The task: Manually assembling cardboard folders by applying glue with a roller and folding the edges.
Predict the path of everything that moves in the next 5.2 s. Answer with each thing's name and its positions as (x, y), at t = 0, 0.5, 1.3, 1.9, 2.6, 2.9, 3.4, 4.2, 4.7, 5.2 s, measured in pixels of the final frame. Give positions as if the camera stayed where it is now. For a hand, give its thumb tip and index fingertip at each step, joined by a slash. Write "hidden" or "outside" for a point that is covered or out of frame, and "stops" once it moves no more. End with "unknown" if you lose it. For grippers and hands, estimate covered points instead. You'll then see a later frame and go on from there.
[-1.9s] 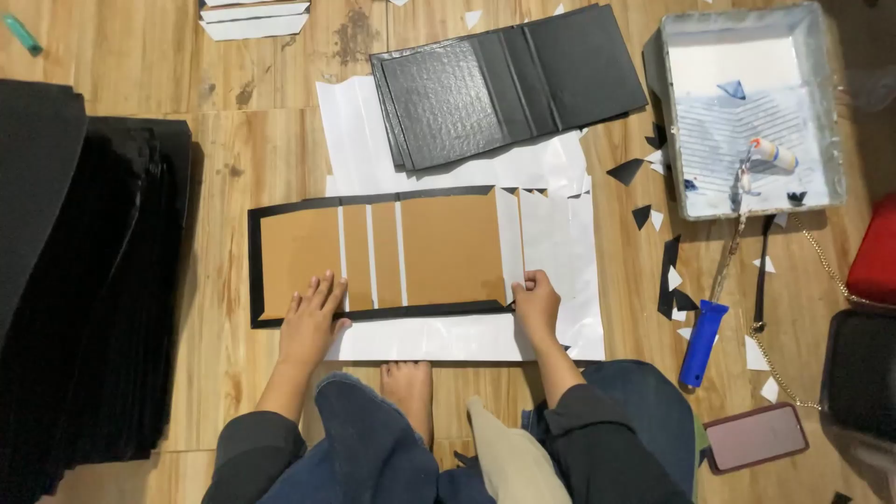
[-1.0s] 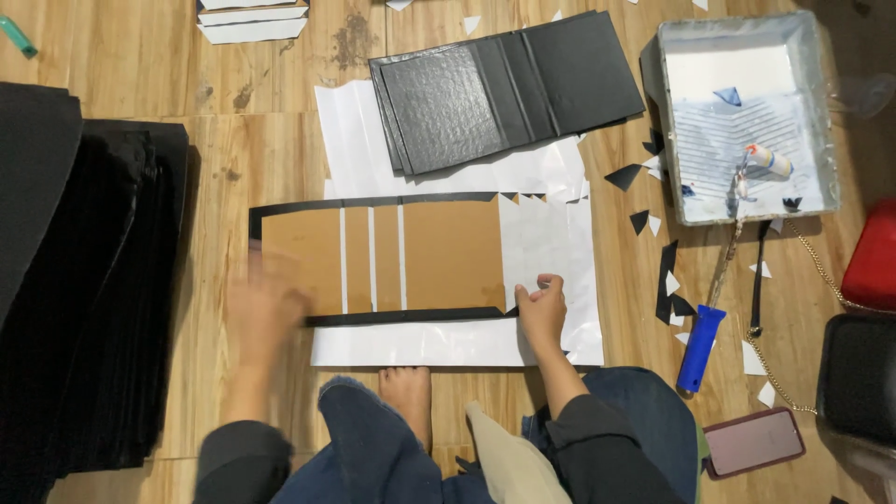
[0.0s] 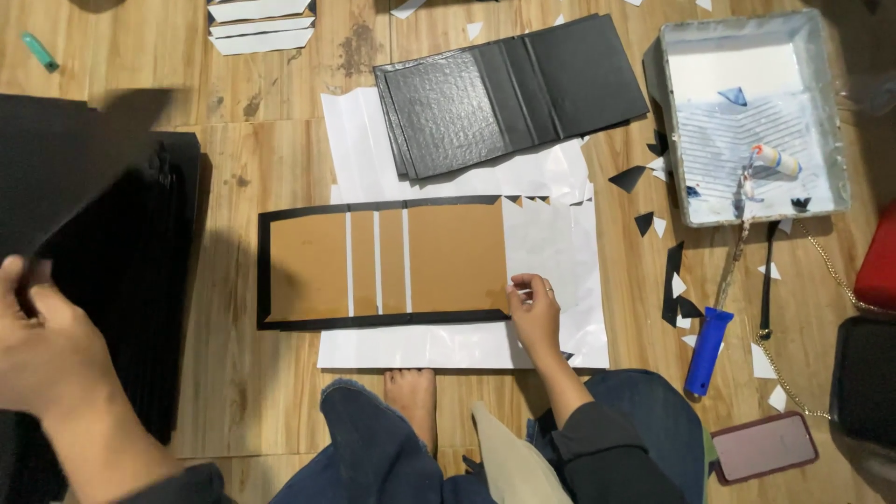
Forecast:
black-edged brown cardboard folder: (63, 189) (399, 321) (384, 256) (383, 266) (382, 264) (380, 256) stops
black-edged brown cardboard folder: hidden (45, 208) (45, 208) (45, 208) (45, 208) (45, 208) (55, 260) (395, 288) (391, 293) (389, 296)
left hand: (39, 269)/(31, 262) (308, 343)/(353, 294) (357, 338)/(358, 283) (352, 331)/(357, 292) (349, 325)/(348, 290) (100, 254)/(21, 245) (127, 267)/(128, 238) (380, 284)/(394, 273) (397, 291)/(396, 274) (331, 283)/(312, 269)
right hand: (509, 290)/(512, 284) (485, 333)/(489, 292) (497, 305)/(499, 292) (503, 304)/(513, 309) (497, 308)/(517, 303) (501, 307)/(522, 277) (480, 304)/(496, 276) (509, 292)/(534, 263) (511, 290)/(533, 269) (512, 293)/(525, 279)

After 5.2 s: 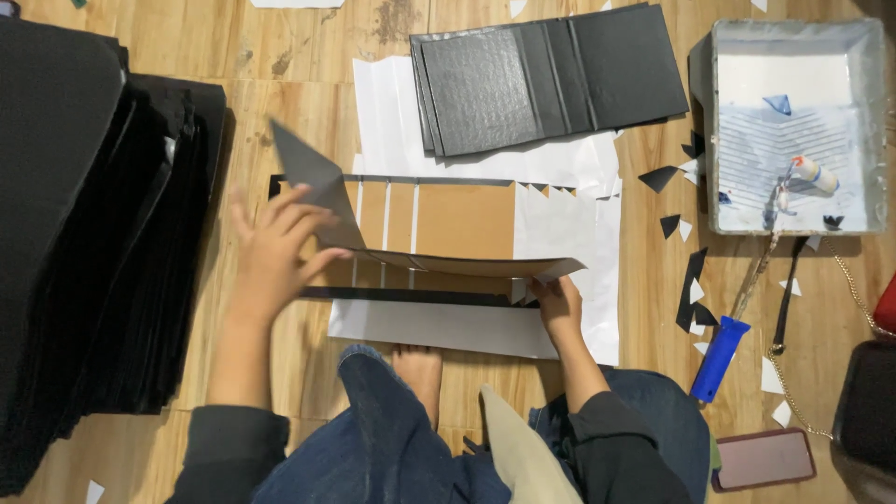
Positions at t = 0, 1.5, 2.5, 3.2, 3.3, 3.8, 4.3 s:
black-edged brown cardboard folder: (413, 269) (384, 245) (389, 149) stops
black-edged brown cardboard folder: (42, 175) (42, 175) (14, 193) (394, 266) (387, 260) (375, 226) (381, 234)
left hand: (353, 251)/(336, 235) (339, 264)/(334, 231) (101, 234)/(96, 217) (349, 241)/(328, 227) (316, 235)/(289, 223) (332, 221)/(324, 195) (389, 291)/(377, 267)
right hand: (528, 281)/(541, 269) (505, 296)/(515, 303) (511, 285)/(520, 289) (513, 294)/(526, 269) (508, 300)/(519, 277) (494, 288)/(497, 287) (500, 292)/(505, 274)

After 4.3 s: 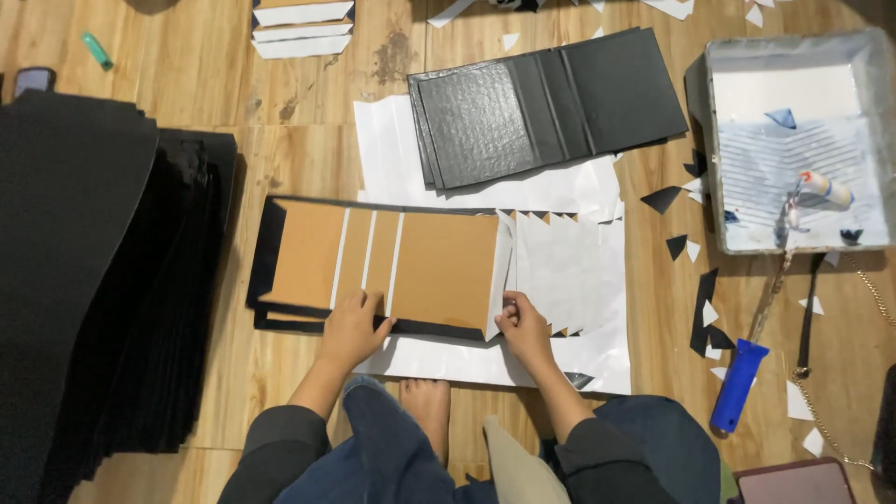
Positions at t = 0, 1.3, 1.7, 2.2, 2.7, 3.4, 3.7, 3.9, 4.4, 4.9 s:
black-edged brown cardboard folder: (381, 266) (389, 257) (389, 262) (386, 265) (386, 275) (384, 280) (386, 285) stops
left hand: (392, 321)/(380, 297) (476, 219)/(475, 205) (479, 206)/(481, 208) (482, 200)/(483, 208) (458, 202)/(458, 211) (452, 216)/(456, 226) (459, 226)/(457, 227) (444, 224)/(442, 226) (457, 233)/(459, 222) (475, 240)/(474, 227)
right hand: (501, 319)/(506, 300) (506, 310)/(507, 293) (506, 317)/(508, 312) (477, 316)/(491, 296) (470, 326)/(478, 315) (475, 330)/(485, 312) (478, 331)/(487, 313) stops

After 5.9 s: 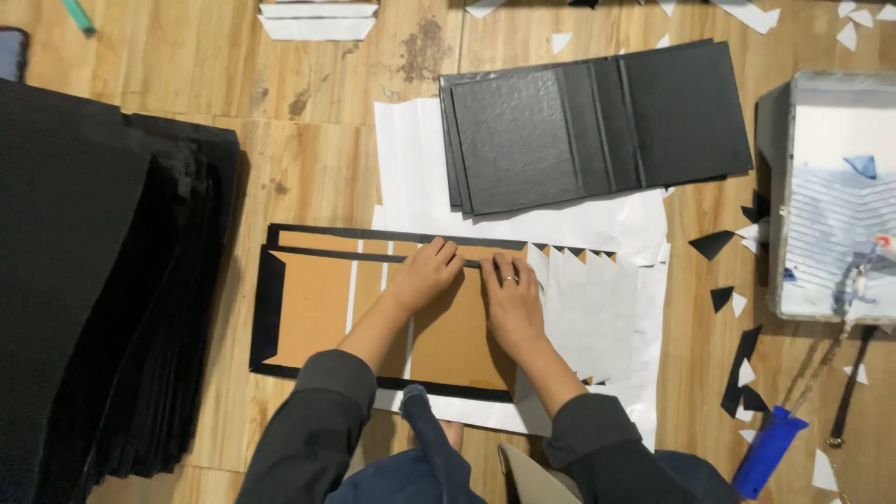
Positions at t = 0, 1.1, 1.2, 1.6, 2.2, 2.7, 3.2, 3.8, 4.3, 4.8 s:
left hand: (452, 266)/(451, 263) (486, 360)/(465, 278) (472, 329)/(462, 275) (450, 271)/(441, 267) (446, 267)/(440, 262) (443, 268)/(442, 265) (457, 304)/(450, 268) (418, 282)/(408, 262) (413, 270)/(409, 273) (461, 313)/(457, 268)
right hand: (495, 297)/(486, 260) (495, 305)/(482, 272) (497, 305)/(483, 273) (485, 297)/(465, 276) (479, 296)/(457, 272) (476, 322)/(458, 273) (472, 316)/(464, 263) (474, 308)/(469, 267) (474, 305)/(468, 267) (476, 305)/(487, 268)

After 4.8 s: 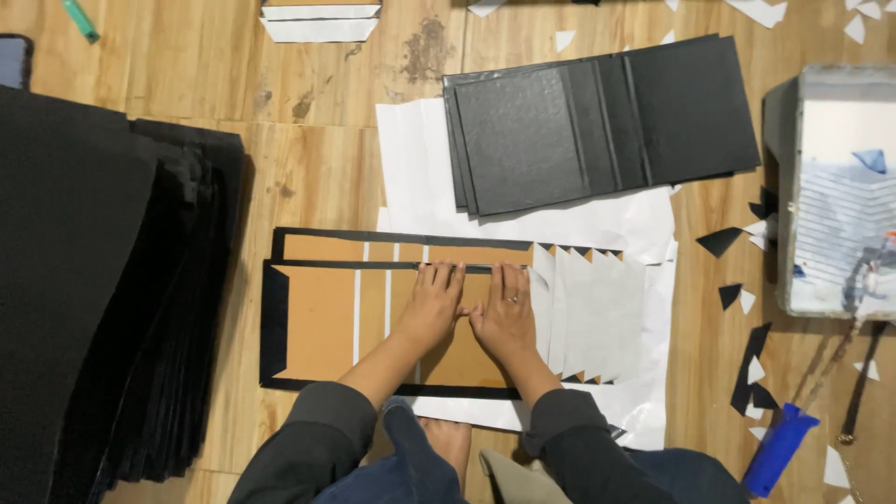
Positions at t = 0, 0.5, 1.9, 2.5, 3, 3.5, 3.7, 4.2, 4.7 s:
glue roller with blue handle: (832, 367) (832, 367) (861, 371) (549, 397) (611, 402) (506, 405) (544, 421) (600, 411) outside
left hand: (466, 311)/(461, 266) (478, 289)/(474, 262) (442, 255)/(443, 263) (442, 250)/(447, 256) (428, 251)/(429, 257) (406, 253)/(425, 245) (435, 263)/(434, 257) (430, 264)/(435, 255) (499, 307)/(500, 257)
right hand: (480, 303)/(491, 265) (612, 318)/(614, 300) outside (557, 435)/(554, 452) (663, 453)/(646, 467) (504, 443)/(509, 456) (568, 454)/(563, 468) (611, 440)/(614, 441) outside

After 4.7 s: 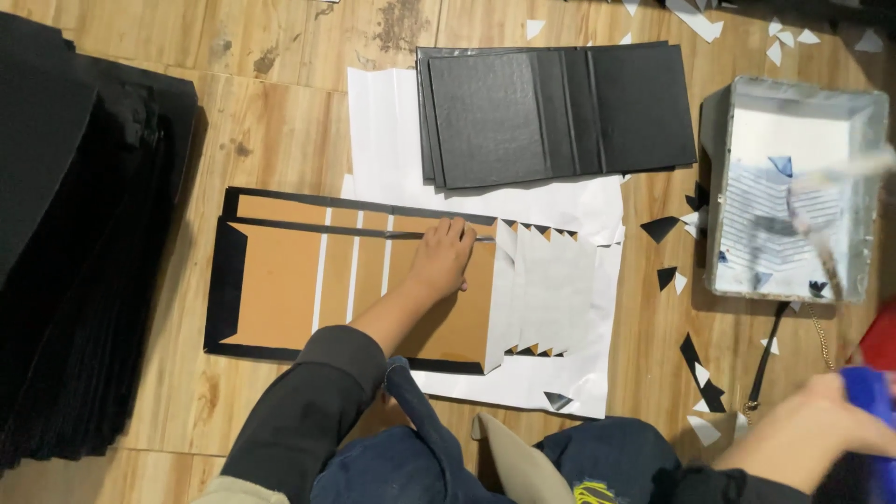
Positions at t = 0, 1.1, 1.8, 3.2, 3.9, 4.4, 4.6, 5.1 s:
glue roller with blue handle: (844, 322) (772, 317) stops
left hand: (462, 285)/(466, 235) (462, 289)/(469, 248) (451, 303)/(441, 245) (457, 326)/(462, 246) (450, 320)/(455, 251) (427, 309)/(400, 242) (428, 307)/(401, 246) (425, 303)/(410, 240)
right hand: (889, 426)/outside (484, 268)/(475, 245) (481, 272)/(477, 250) (467, 275)/(465, 251) (463, 277)/(462, 257) (451, 277)/(449, 247) (451, 272)/(452, 248) (420, 279)/(419, 245)

